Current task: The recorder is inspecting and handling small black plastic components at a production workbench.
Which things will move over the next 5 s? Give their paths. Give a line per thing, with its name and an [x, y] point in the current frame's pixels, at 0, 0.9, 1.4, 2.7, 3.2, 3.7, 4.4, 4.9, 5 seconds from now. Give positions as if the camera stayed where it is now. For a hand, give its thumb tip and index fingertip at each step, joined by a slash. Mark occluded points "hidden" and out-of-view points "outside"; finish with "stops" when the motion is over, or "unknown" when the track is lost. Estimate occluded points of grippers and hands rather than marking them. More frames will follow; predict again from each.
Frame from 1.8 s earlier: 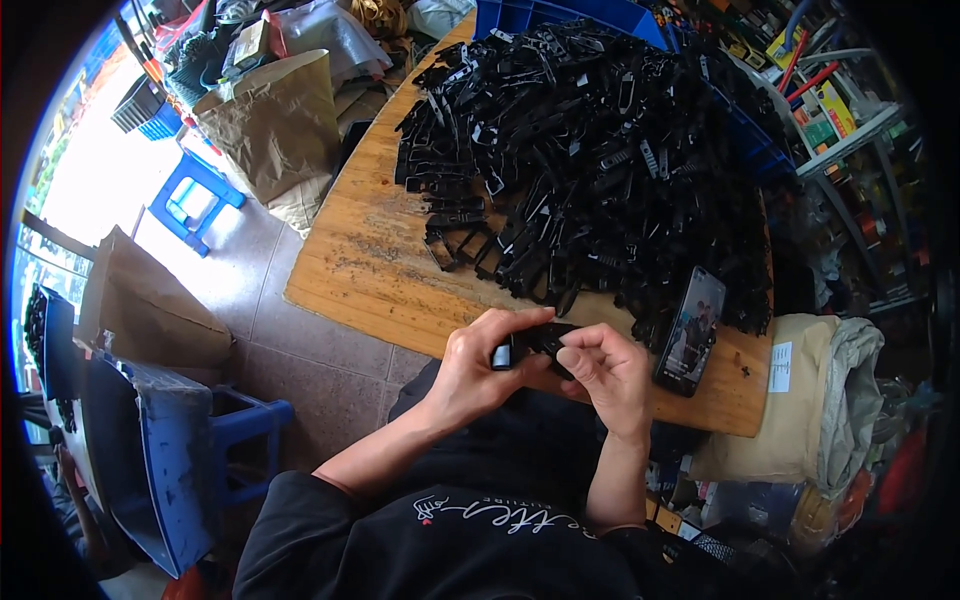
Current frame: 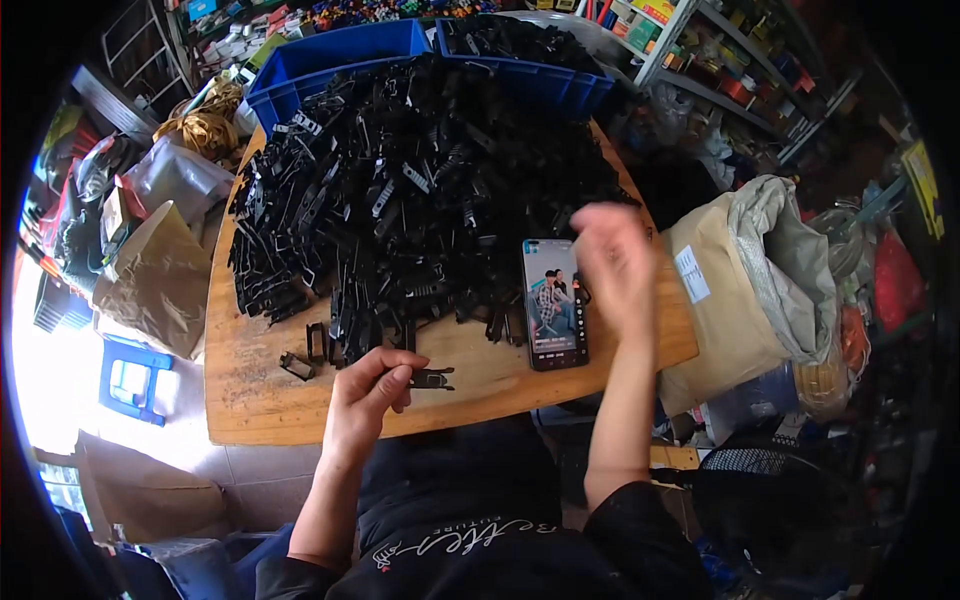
long black forked plastic piece: [425, 378] [443, 383] [446, 388] [403, 362] [390, 383] [255, 399] [358, 397] [252, 409] [236, 408]
small black plastic clip: hidden [644, 278] [635, 260] [407, 393] [399, 379] hidden hidden hidden hidden
black rectangular plastic frame: [297, 366] [297, 366] [297, 366] [297, 366] [297, 366] [296, 366] [359, 402] hidden hidden
long black forked plastic piece: hidden hidden hidden hidden [279, 315] [279, 315] [279, 315] [319, 356] [328, 364]
left hand: [406, 369]/[421, 365] [421, 396]/[432, 373] [422, 402]/[432, 380] [391, 384]/[389, 353] [391, 402]/[387, 362] [258, 422]/[244, 396] [359, 417]/[342, 376] [218, 415]/[231, 395] [209, 397]/[218, 384]
right hand: [583, 235]/[582, 222] [649, 281]/[649, 266] [644, 277]/[637, 262] [415, 398]/[422, 386] [403, 369]/[416, 354] [317, 379]/[321, 376] [380, 397]/[390, 399] [271, 373]/[276, 337] [300, 303]/[294, 286]

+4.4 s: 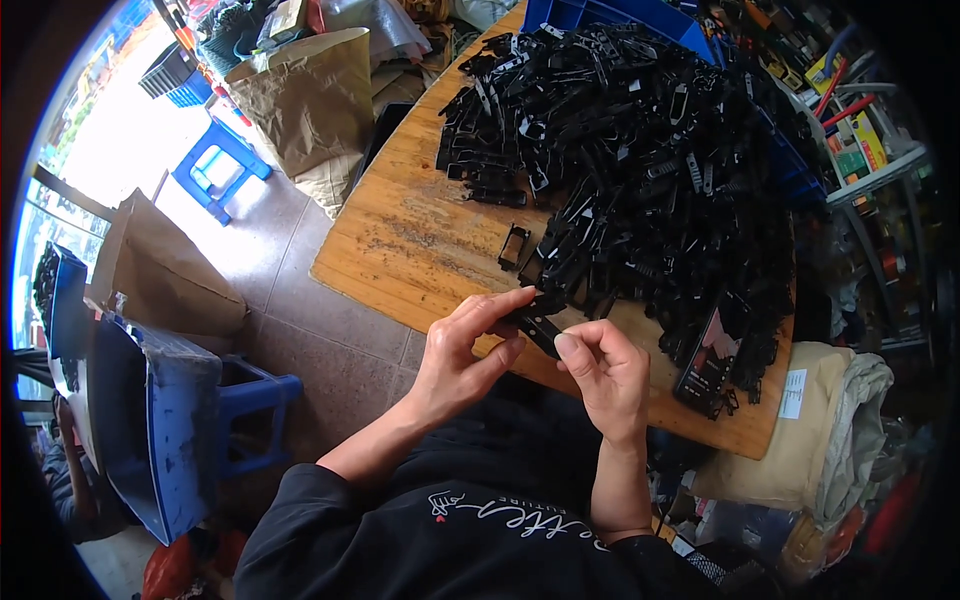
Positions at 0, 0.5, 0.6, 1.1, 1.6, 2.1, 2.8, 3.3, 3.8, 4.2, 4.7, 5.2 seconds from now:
long black forked plastic piece: [533, 325] [398, 270] [379, 258] [507, 318] [530, 328] [522, 328] [526, 330] [526, 331] [527, 331] [542, 332] stops
long black forked plastic piece: [497, 195] [518, 262] [522, 275] [541, 340] [596, 342] [587, 334] [590, 337] [591, 337] [591, 338] [605, 330] [602, 323] [608, 317]
small black plastic clip: hidden hidden hidden hidden hidden hidden hidden hidden [762, 392] [708, 374] [610, 354] [609, 352]
left hand: [517, 344]/[528, 295] [348, 253]/[381, 240] [351, 228]/[373, 221] [534, 322]/[545, 314] [566, 351]/[577, 328] stops
right hand: [563, 340]/[562, 345] [456, 247]/[478, 214] [508, 196]/[515, 177] [702, 353]/[715, 336] [750, 399]/[756, 393] [766, 384]/[760, 406] [761, 388]/[762, 390] [749, 396]/[754, 392] [763, 394]/[766, 389] [712, 389]/[718, 376] [619, 370]/[632, 360] [616, 368]/[634, 362]

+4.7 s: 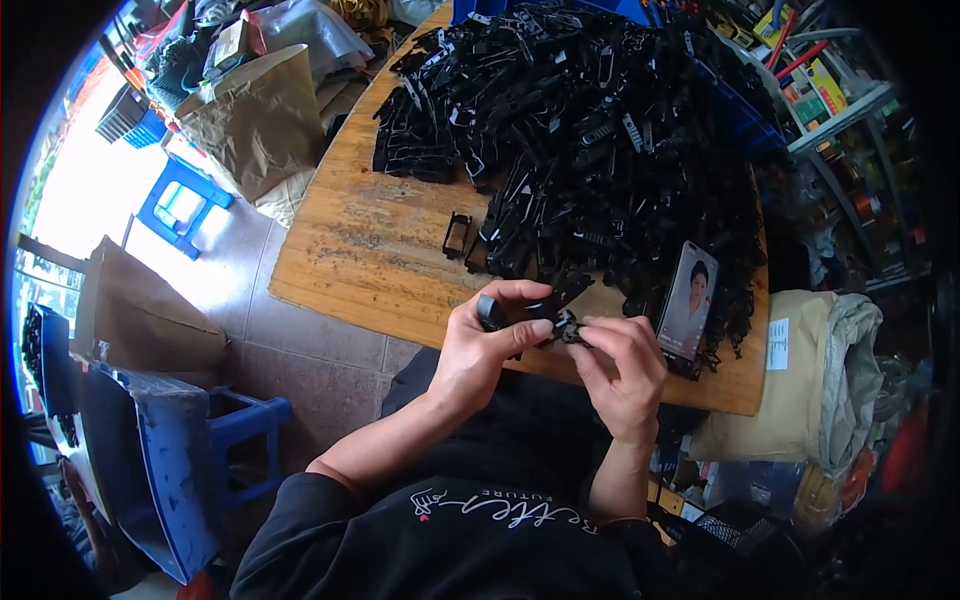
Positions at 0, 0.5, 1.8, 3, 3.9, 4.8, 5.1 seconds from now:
long black forked plastic piece: [494, 315] [493, 316] [481, 317] [338, 290] [478, 317] [412, 313] [452, 319]
long black forked plastic piece: [558, 297] [562, 290] [553, 282] [395, 227] [548, 315] [476, 292] [521, 296]
black rectangular plastic frame: hidden hidden hidden hidden hidden [584, 289] [536, 331]
left hand: [542, 329]/[537, 291] [544, 323]/[539, 291] [540, 322]/[528, 282] [361, 268]/[372, 236] [532, 330]/[529, 299] [463, 315]/[457, 275] [497, 331]/[498, 280]
right hand: [581, 342]/[590, 329] [579, 341]/[594, 332] [554, 348]/[559, 337] [457, 225]/[442, 194] [577, 312]/[588, 299] [602, 291]/[605, 278] [554, 334]/[541, 320]

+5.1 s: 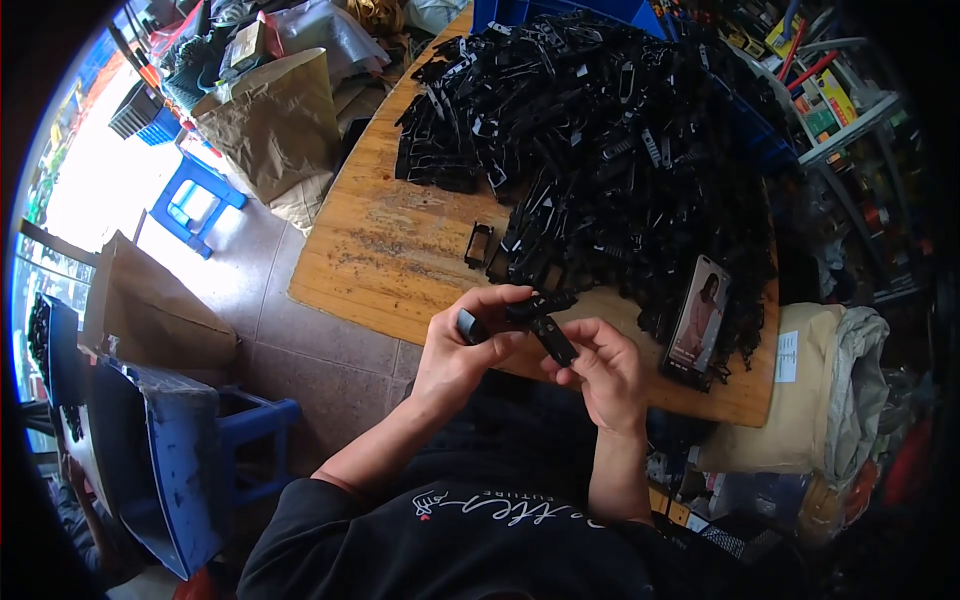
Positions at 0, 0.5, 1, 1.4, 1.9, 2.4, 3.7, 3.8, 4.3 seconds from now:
long black forked plastic piece: [473, 327] [457, 316] [342, 280] [400, 272] [503, 318] [517, 319] [504, 338] [513, 343] [437, 315]
long black forked plastic piece: [540, 306] [516, 318] hidden hidden hidden hidden hidden hidden hidden
black rectangular plastic frame: [554, 340] [529, 320] hidden hidden hidden hidden hidden hidden hidden
long black forked plastic piece: hidden hidden hidden [482, 249] [570, 341] [584, 319] [559, 323] [566, 329] [504, 321]
small black plastic clip: hidden hidden hidden hidden [714, 372] [639, 352] [574, 347] [577, 353] hidden
left hand: [516, 340]/[518, 290] [514, 329]/[493, 294] [332, 250]/[346, 241] [455, 281]/[437, 227] [546, 342]/[547, 317] [563, 333]/[561, 304] [541, 352]/[549, 307] [545, 359]/[554, 313] [475, 318]/[483, 289]
right hand: [572, 343]/[559, 329] [557, 333]/[559, 302] [429, 181]/[433, 168] [492, 258]/[497, 231] [727, 383]/[733, 375] [650, 361]/[657, 351] [575, 360]/[586, 324] [574, 364]/[585, 330] [521, 337]/[521, 311]

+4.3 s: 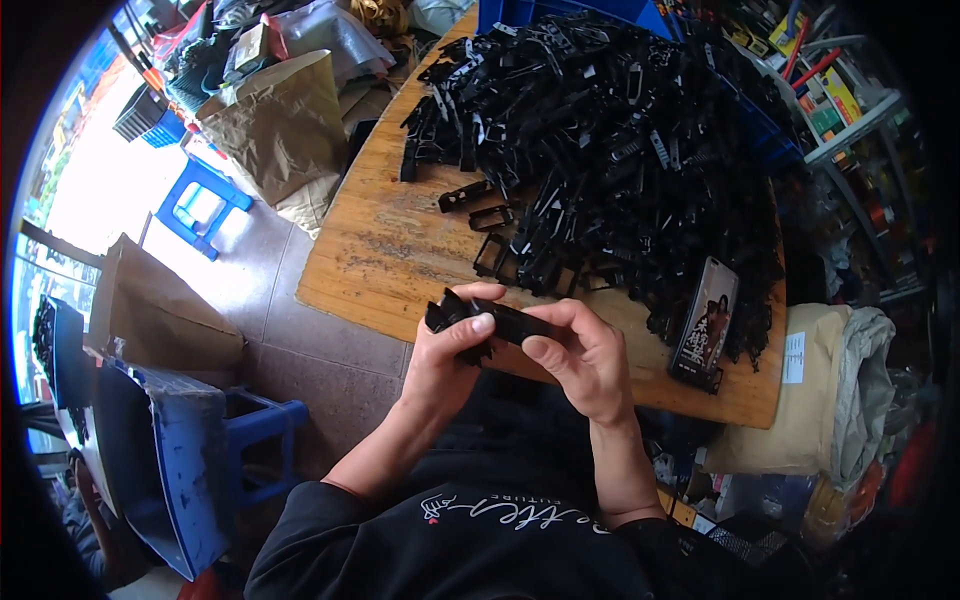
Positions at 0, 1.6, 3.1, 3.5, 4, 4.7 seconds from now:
long black forked plastic piece: [446, 318] [551, 366] [490, 320] [499, 330] [482, 325] hidden
long black forked plastic piece: [466, 195] [610, 367] [566, 312] [564, 320] [555, 314] [386, 284]
small black plastic clip: hidden [720, 383] [624, 335] [582, 324] [577, 313] hidden
left hand: [484, 322]/[492, 292] [599, 391]/[582, 372] [546, 328]/[532, 321] [553, 334]/[536, 330] [537, 329]/[521, 325] [370, 317]/[360, 315]
right hand: [531, 340]/[530, 313] [728, 393]/[730, 380] [643, 339]/[643, 345] [598, 317]/[607, 312] [584, 328]/[585, 294] [861, 281]/[859, 265]

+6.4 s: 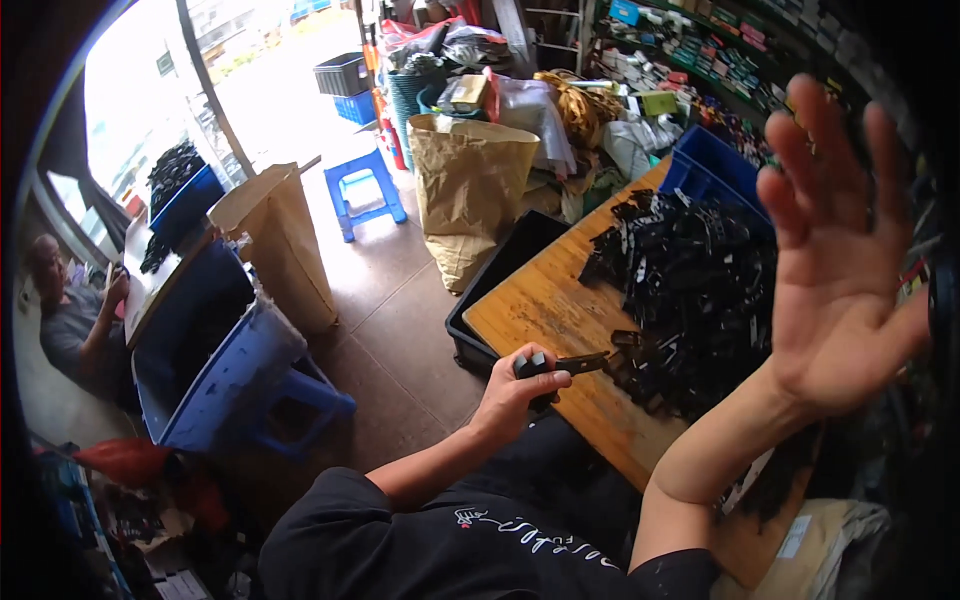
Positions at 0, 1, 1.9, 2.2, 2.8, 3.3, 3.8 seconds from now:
long black forked plastic piece: [581, 363] [643, 392] [673, 429] [671, 423] [665, 421] [645, 429] [643, 402]
small black plastic clip: hidden hidden [759, 514] [711, 484] [674, 428] hidden hidden
left hand: [559, 374]/[547, 367] [618, 386]/[619, 364] [654, 412]/[657, 396] [651, 410]/[655, 392] [650, 415]/[648, 397] [632, 432]/[637, 409] [624, 414]/[631, 386]

